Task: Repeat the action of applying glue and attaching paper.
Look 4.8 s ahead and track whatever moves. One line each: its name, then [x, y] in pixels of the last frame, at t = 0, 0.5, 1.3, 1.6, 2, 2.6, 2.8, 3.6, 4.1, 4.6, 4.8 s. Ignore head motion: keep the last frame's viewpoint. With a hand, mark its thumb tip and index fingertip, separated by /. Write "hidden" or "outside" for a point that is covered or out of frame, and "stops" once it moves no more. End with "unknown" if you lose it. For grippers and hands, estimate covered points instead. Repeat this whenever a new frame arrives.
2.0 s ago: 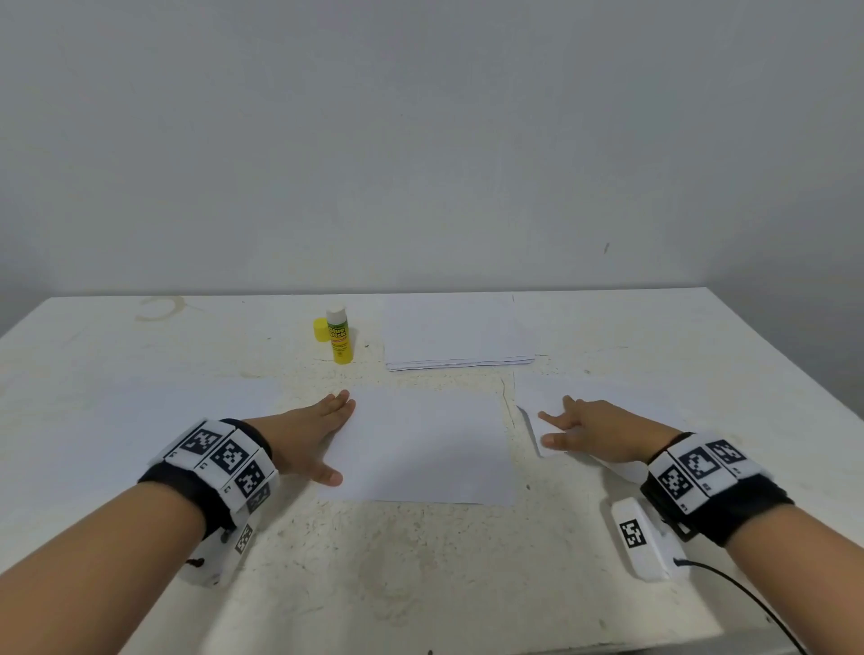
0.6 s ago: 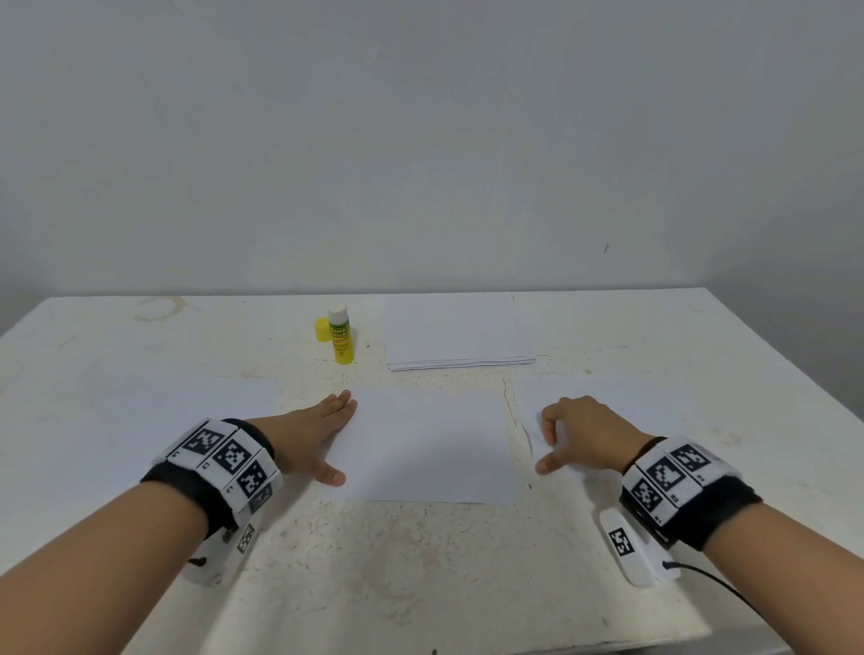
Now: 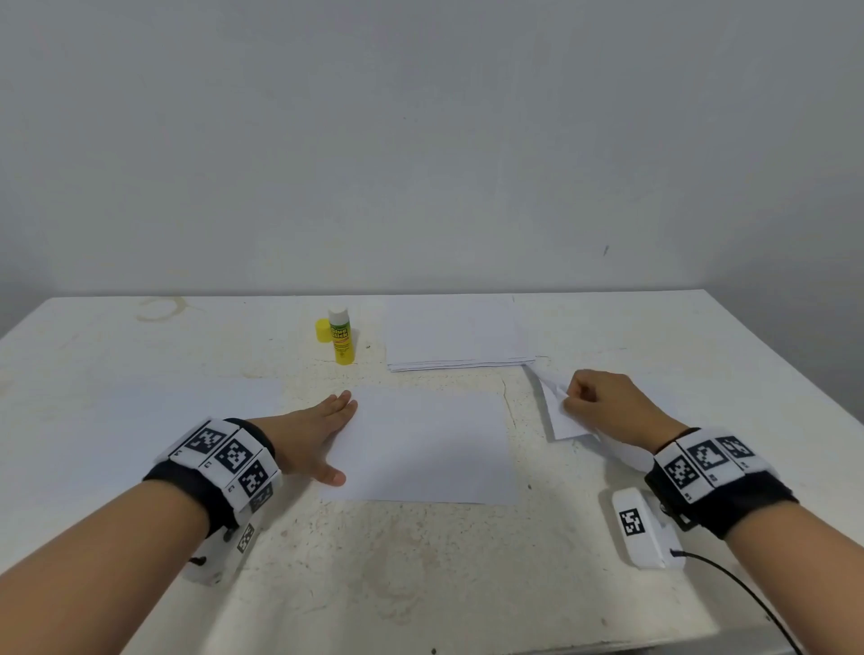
white paper sheet: [610, 416] [608, 421] [607, 424] [611, 425] [605, 421] [599, 438] [587, 438] [568, 409] [444, 439] [434, 440] [434, 440]
white paper sheet: hidden hidden hidden hidden hidden hidden hidden hidden [541, 410] [551, 415] [559, 411]
left hand: [350, 477]/[351, 395] [350, 477]/[351, 394] [349, 475]/[351, 393] [351, 476]/[351, 394] [351, 475]/[352, 393] [352, 477]/[352, 393] [353, 475]/[352, 392] [359, 478]/[357, 391] [363, 436]/[355, 395] [376, 454]/[356, 398] [375, 459]/[356, 395]
right hand: [566, 404]/[582, 409] [547, 441]/[546, 421] [555, 436]/[545, 438] [558, 428]/[547, 442] [559, 419]/[555, 398] [555, 441]/[550, 361] [554, 464]/[570, 351] [566, 336]/[547, 327] [396, 444]/[400, 439] [395, 496]/[391, 429] [521, 483]/[489, 369]

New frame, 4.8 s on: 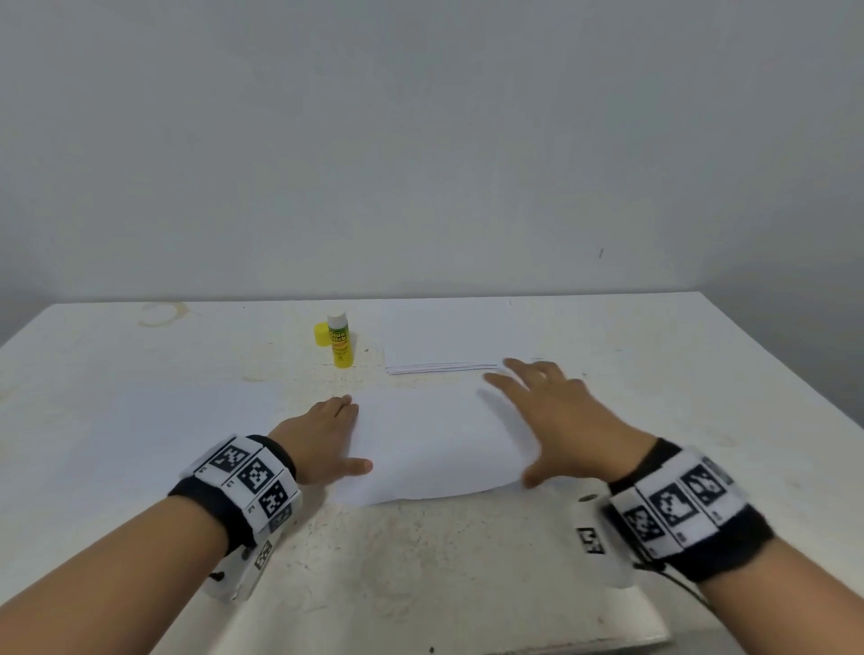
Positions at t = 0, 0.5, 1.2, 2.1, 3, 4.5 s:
white paper sheet: [554, 411] [571, 403] [600, 429] stops
left hand: [374, 460]/[355, 398] [373, 460]/[355, 397] [370, 475]/[354, 398] [353, 492]/[343, 407] [361, 496]/[343, 411] [364, 495]/[344, 410]
right hand: [518, 483]/[485, 370] [622, 413]/[620, 423] [564, 454]/[574, 399] [384, 482]/[425, 407] [375, 440]/[385, 439] [362, 452]/[389, 417]

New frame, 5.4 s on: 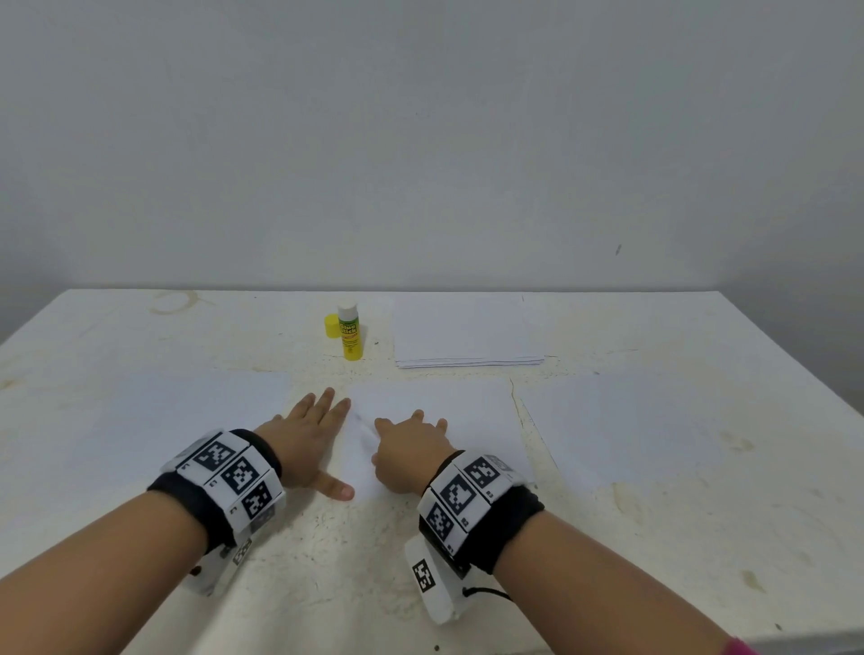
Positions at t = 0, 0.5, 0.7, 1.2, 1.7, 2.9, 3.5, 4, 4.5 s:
left hand: [361, 501]/[343, 398] [354, 500]/[341, 397] [374, 461]/[344, 399] [354, 509]/[358, 408] [352, 477]/[349, 398] [343, 472]/[350, 407] [364, 476]/[354, 398] [373, 481]/[351, 400] [368, 484]/[350, 400]
right hand: [385, 456]/[387, 427] [366, 446]/[384, 424] [395, 450]/[397, 427] [359, 484]/[389, 424] [378, 454]/[372, 426] [379, 450]/[374, 430] [379, 455]/[372, 408] [461, 467]/[477, 385] [438, 486]/[441, 388]

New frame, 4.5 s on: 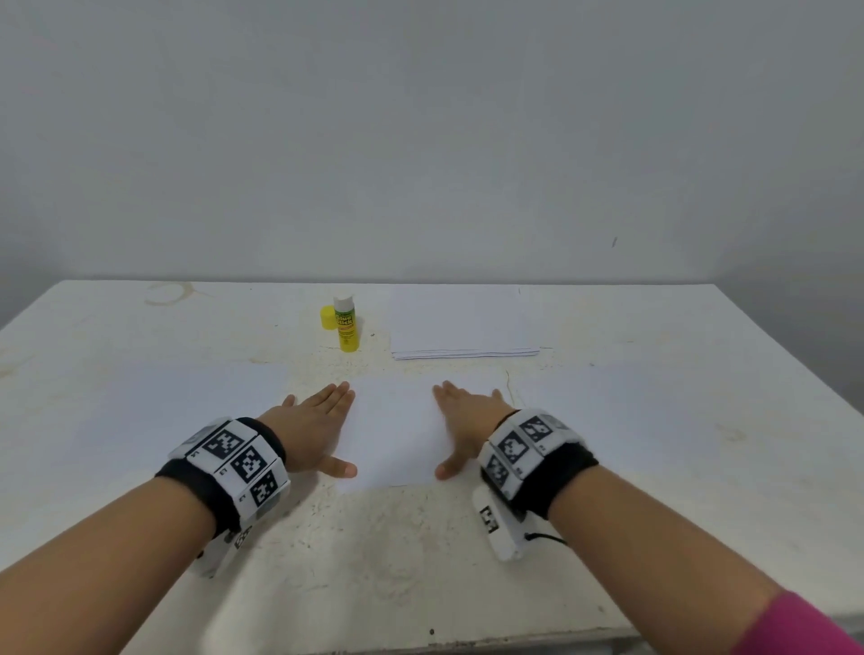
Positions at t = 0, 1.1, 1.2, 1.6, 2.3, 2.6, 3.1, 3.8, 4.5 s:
white paper sheet: [427, 429] [427, 429] [427, 429] [427, 429] [427, 427] [428, 429] [478, 310] [452, 316] [457, 315]
left hand: [364, 473]/[346, 391] [364, 473]/[345, 391] [366, 472]/[343, 390] [363, 476]/[343, 391] [352, 492]/[342, 390] [356, 490]/[341, 388] [376, 502]/[342, 388] [368, 495]/[345, 388] [366, 495]/[340, 389]
right hand: [433, 475]/[437, 379] [470, 444]/[472, 362] [438, 432]/[420, 357] [457, 461]/[434, 375] [476, 430]/[485, 335] [486, 432]/[478, 400] [541, 336]/[531, 303] [502, 342]/[496, 321] [505, 469]/[555, 383]

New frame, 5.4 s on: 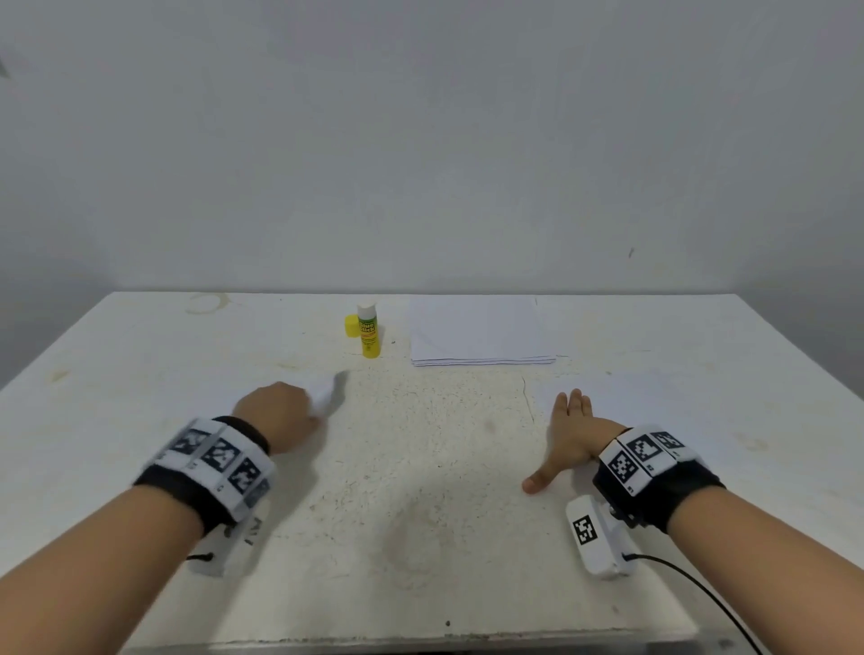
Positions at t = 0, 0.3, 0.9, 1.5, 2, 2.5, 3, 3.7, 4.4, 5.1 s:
white paper sheet: [229, 421] [385, 442] [393, 438] [391, 438] [401, 437] [404, 449] [421, 465] [447, 459] [446, 460] [414, 460]
yellow glue stick: [369, 331] [369, 331] [369, 331] [375, 328] [462, 350] [487, 398] [494, 362] [446, 380] [511, 428] [480, 349]
left hand: [320, 413]/[297, 425] [477, 466]/[428, 435] [409, 479]/[435, 416] [411, 480]/[433, 421] [438, 465]/[442, 406] [398, 425]/[436, 397] [421, 465]/[429, 410] [426, 462]/[422, 406] [417, 458]/[427, 411] [410, 466]/[431, 417]
right hand: [522, 486]/[569, 391] [523, 484]/[570, 389] [467, 373]/[506, 355] [369, 330]/[380, 330] [454, 360]/[456, 341] [480, 412]/[477, 392] [485, 362]/[494, 344] [442, 383]/[437, 368] [504, 433]/[493, 420] [474, 346]/[475, 334]

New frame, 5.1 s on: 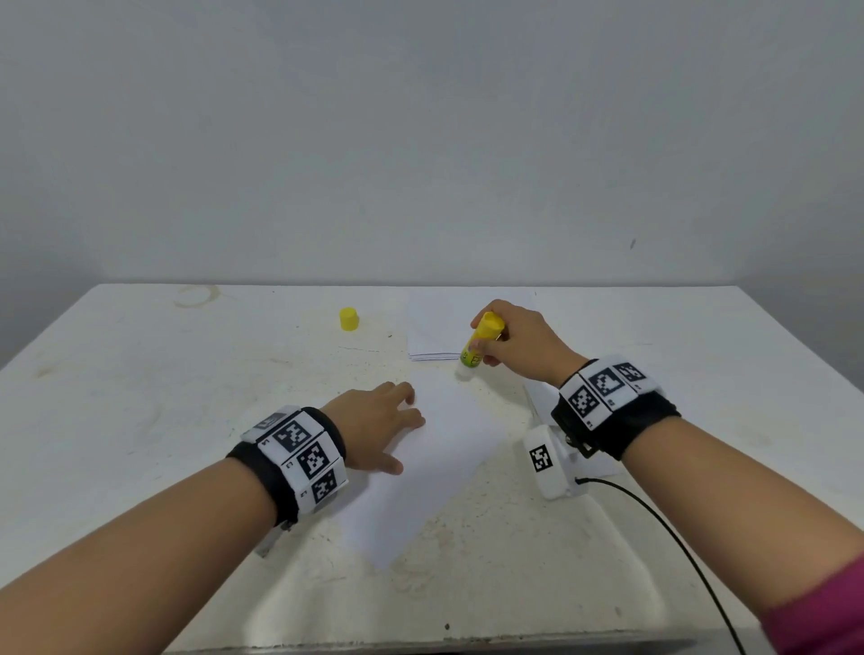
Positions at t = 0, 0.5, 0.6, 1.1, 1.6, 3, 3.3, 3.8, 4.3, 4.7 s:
white paper sheet: [629, 421] [629, 421] [629, 421] [629, 421] [629, 421] [629, 421] [629, 421] [629, 421] [601, 411] [472, 423]
white paper sheet: [412, 459] [415, 461] [414, 460] [409, 465] [433, 454] [438, 428] [438, 428] [438, 428] [438, 428] hidden
yellow glue stick: [479, 344] [450, 375] [470, 383] [476, 361] [421, 367] [370, 329] stops
left hand: [407, 464]/[429, 413] [408, 469]/[426, 412] [407, 465]/[429, 410] [419, 457]/[411, 406] [398, 437]/[396, 396] [378, 456]/[368, 387] [379, 456]/[368, 386] [381, 466]/[367, 387] [411, 472]/[382, 390] [425, 472]/[391, 393]
right hand: [473, 341]/[474, 328] [446, 380]/[438, 364] [468, 388]/[460, 373] [470, 360]/[471, 346] [417, 372]/[412, 355] [368, 339]/[375, 310] [360, 345]/[371, 313] [525, 460]/[548, 385] [528, 399]/[536, 370] [390, 419]/[419, 398]

